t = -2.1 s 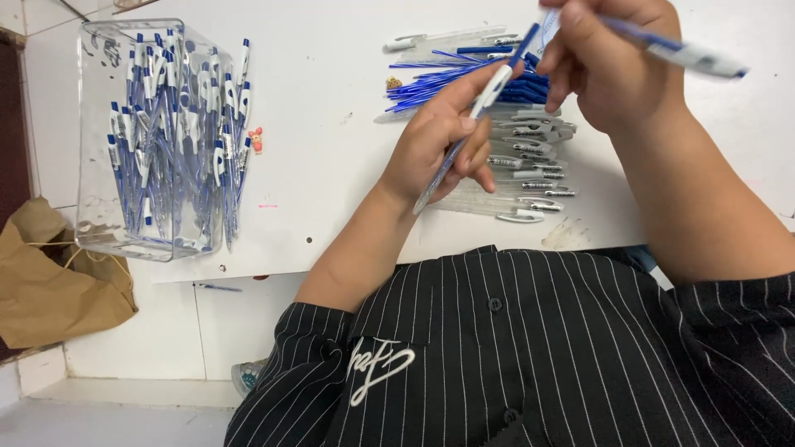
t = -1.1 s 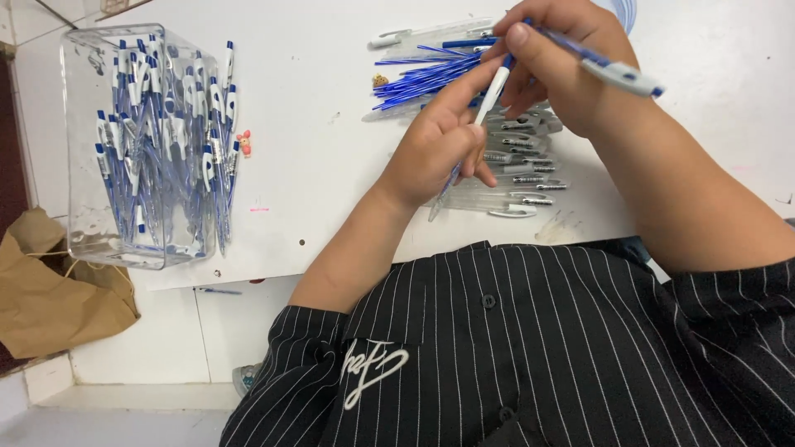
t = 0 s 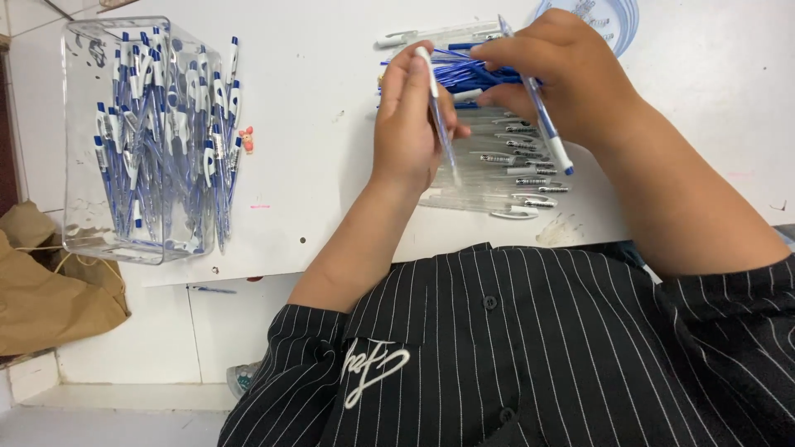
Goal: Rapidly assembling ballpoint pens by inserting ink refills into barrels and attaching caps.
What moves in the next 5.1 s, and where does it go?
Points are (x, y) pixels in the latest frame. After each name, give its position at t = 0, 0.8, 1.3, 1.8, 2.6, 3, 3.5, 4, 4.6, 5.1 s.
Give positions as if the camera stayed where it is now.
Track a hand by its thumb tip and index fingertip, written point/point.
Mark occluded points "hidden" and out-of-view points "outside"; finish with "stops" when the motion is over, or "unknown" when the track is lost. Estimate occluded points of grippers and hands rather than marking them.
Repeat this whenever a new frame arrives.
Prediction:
blue and white ballpoint pen: (537, 99) (707, 4) hidden hidden (499, 134) (513, 125) (588, 112) (589, 95) (576, 99) (626, 52)
blue and white ballpoint pen: (440, 118) (570, 13) hidden hidden hidden hidden hidden hidden hidden hidden
blue and white ballpoint pen: hidden hidden hidden hidden hidden hidden (354, 44) (464, 105) (460, 95) (471, 131)
blue and white ballpoint pen: hidden hidden hidden hidden hidden (276, 88) (267, 108) stops
thin blue ink refill: hidden (501, 64) (476, 59) (443, 56) hidden hidden hidden hidden hidden hidden
left hand: (417, 59)/(434, 46) (472, 82)/(486, 75) (449, 77)/(460, 68) (426, 72)/(435, 63) (246, 107)/(230, 98) (268, 90)/(263, 85) (352, 56)/(347, 17) (456, 103)/(487, 48) (465, 111)/(472, 46) (477, 139)/(502, 80)
right hand: (477, 100)/(477, 57) outside unknown

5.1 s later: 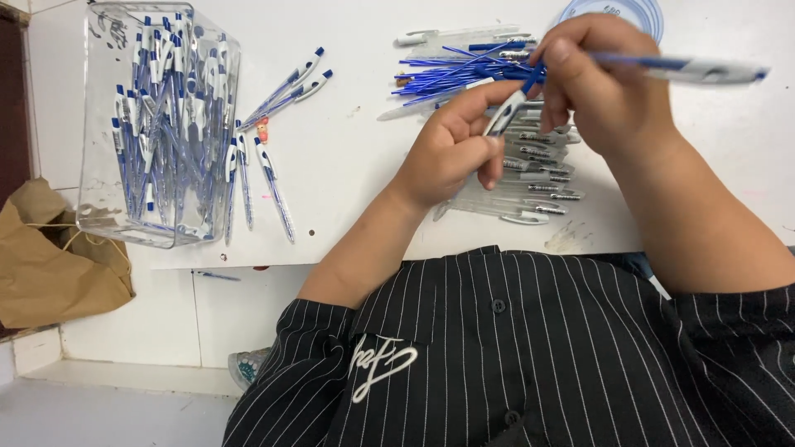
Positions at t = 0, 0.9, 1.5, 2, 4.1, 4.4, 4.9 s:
blue and white ballpoint pen: (652, 65) (554, 147) (680, 35) (548, 122) (657, 18) (597, 109) (552, 128)
blue and white ballpoint pen: (489, 134) (474, 108) (480, 143) (477, 120) (637, 71) (528, 71) hidden
thin blue ink refill: hidden hidden hidden hidden (471, 59) (452, 59) hidden
blue pen plunger: (532, 79) (497, 38) (577, 33) hidden hidden hidden hidden
left hand: (495, 143)/(524, 85) (480, 122)/(487, 51) (496, 132)/(525, 70) (451, 73)/(459, 55) (451, 74)/(455, 71) (441, 62)/(435, 46) (381, 71)/(376, 63)
right hand: (544, 52)/(532, 66) (495, 110)/(481, 97) outside/(564, 28) (491, 126)/(488, 75) (609, 12)/(631, 21) (513, 111)/(556, 95) (489, 109)/(521, 84)

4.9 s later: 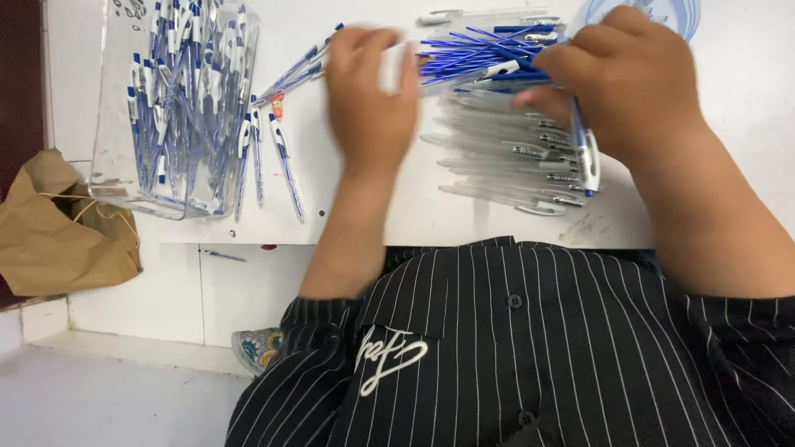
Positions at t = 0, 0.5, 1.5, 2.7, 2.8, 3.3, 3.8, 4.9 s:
blue and white ballpoint pen: (578, 118) (616, 101) (636, 96) (714, 50) (694, 64) (633, 108) (650, 91) (695, 51)
blue and white ballpoint pen: (287, 168) (292, 143) (513, 87) (495, 118) (497, 114) (502, 112) (506, 118) (512, 130)
left hand: (405, 49)/(401, 40) (294, 142)/(290, 141) (513, 80)/(518, 41) (513, 129)/(543, 47) (513, 123)/(537, 37) (518, 115)/(522, 25) (517, 134)/(537, 28) (525, 151)/(570, 68)
right hand: (513, 95)/(549, 70) (592, 12)/(609, 39) (542, 82)/(533, 71) outside/(578, 20) (675, 31)/(558, 49) (526, 104)/(517, 97) (588, 32)/(557, 19) (595, 33)/(585, 36)

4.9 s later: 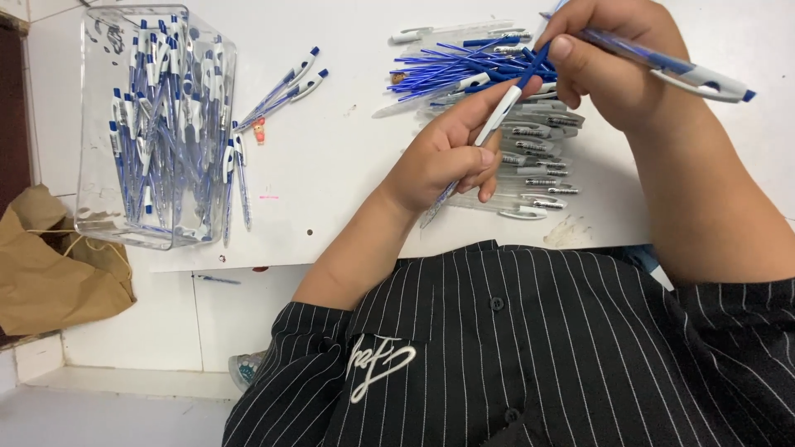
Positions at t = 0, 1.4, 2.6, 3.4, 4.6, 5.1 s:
blue and white ballpoint pen: (646, 56) (672, 23) (713, 16) outside (528, 126) (544, 112)
blue and white ballpoint pen: (478, 142) (475, 143) (577, 19) (613, 24) hidden hidden
blue pen plunger: (534, 66) (573, 22) hidden hidden hidden hidden
left hand: (495, 160)/(531, 79) (500, 141)/(508, 54) (481, 94)/(500, 80) (466, 82)/(486, 73) (273, 115)/(264, 103) (247, 186)/(245, 183)
right hand: (552, 44)/(544, 47) outside/(583, 10) outside outside/(621, 3) (493, 112)/(485, 81) (505, 92)/(506, 66)

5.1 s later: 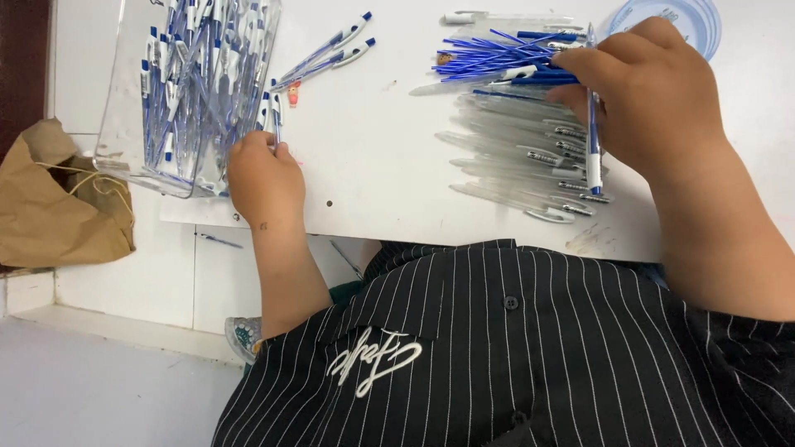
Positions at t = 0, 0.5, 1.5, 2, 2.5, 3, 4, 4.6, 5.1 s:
blue and white ballpoint pen: (593, 114) (661, 111) (651, 119) (680, 87) (754, 39) (653, 120) (635, 102) (709, 65) (652, 103)
blue and white ballpoint pen: (277, 129) (293, 113) (561, 78) (553, 119) (546, 109) (548, 100) (554, 123) (560, 131) (547, 118)
thin blue ink refill: hidden hidden hidden hidden hidden hidden (598, 33) (607, 62) hidden
blue pen plunger: hidden hidden hidden hidden (598, 35) (580, 15) hidden hidden hidden
left hand: (276, 148)/(274, 145) (277, 132)/(289, 124) (560, 94)/(555, 56) (548, 135)/(580, 66) (542, 128)/(585, 54) (543, 121)/(561, 33) (550, 129)/(584, 43) (554, 144)/(597, 63) (545, 124)/(581, 38)
right hand: (556, 89)/(562, 62) (614, 37)/(619, 20) (572, 85)/(566, 67) (592, 62)/(581, 55) outside/(633, 9) (573, 83)/(569, 48) (574, 53)/(568, 45) (623, 42)/(613, 35) (633, 19)/(618, 18)

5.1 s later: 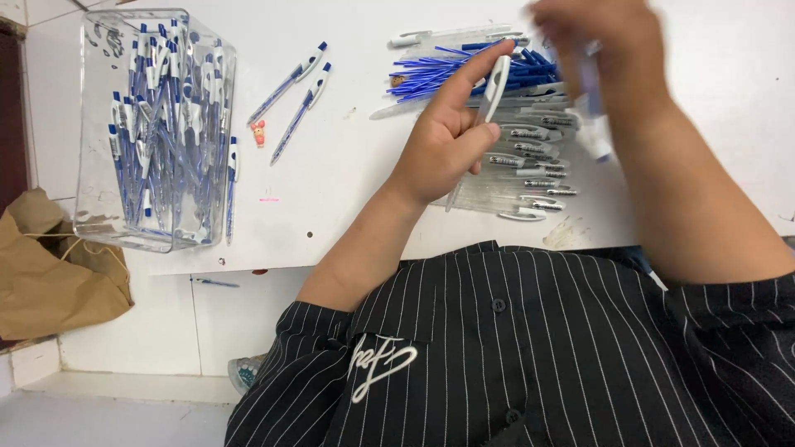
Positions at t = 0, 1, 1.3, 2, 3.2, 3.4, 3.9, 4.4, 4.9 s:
blue and white ballpoint pen: (591, 93) hidden hidden hidden (615, 80) (601, 88) (636, 64) (609, 95) (633, 70)
blue and white ballpoint pen: (478, 130) (538, 91) (498, 121) (469, 144) hidden hidden hidden hidden hidden
blue and white ballpoint pen: (301, 113) (301, 113) (301, 113) (301, 113) (489, 61) (489, 74) (497, 102) (489, 95) (481, 122)
left hand: (490, 131)/(505, 47) (551, 83)/(575, 18) (517, 133)/(535, 40) (467, 154)/(452, 125) (485, 69)/(505, 36) (489, 81)/(504, 53) (503, 112)/(505, 46) (497, 101)/(490, 36) (493, 124)/(500, 42)

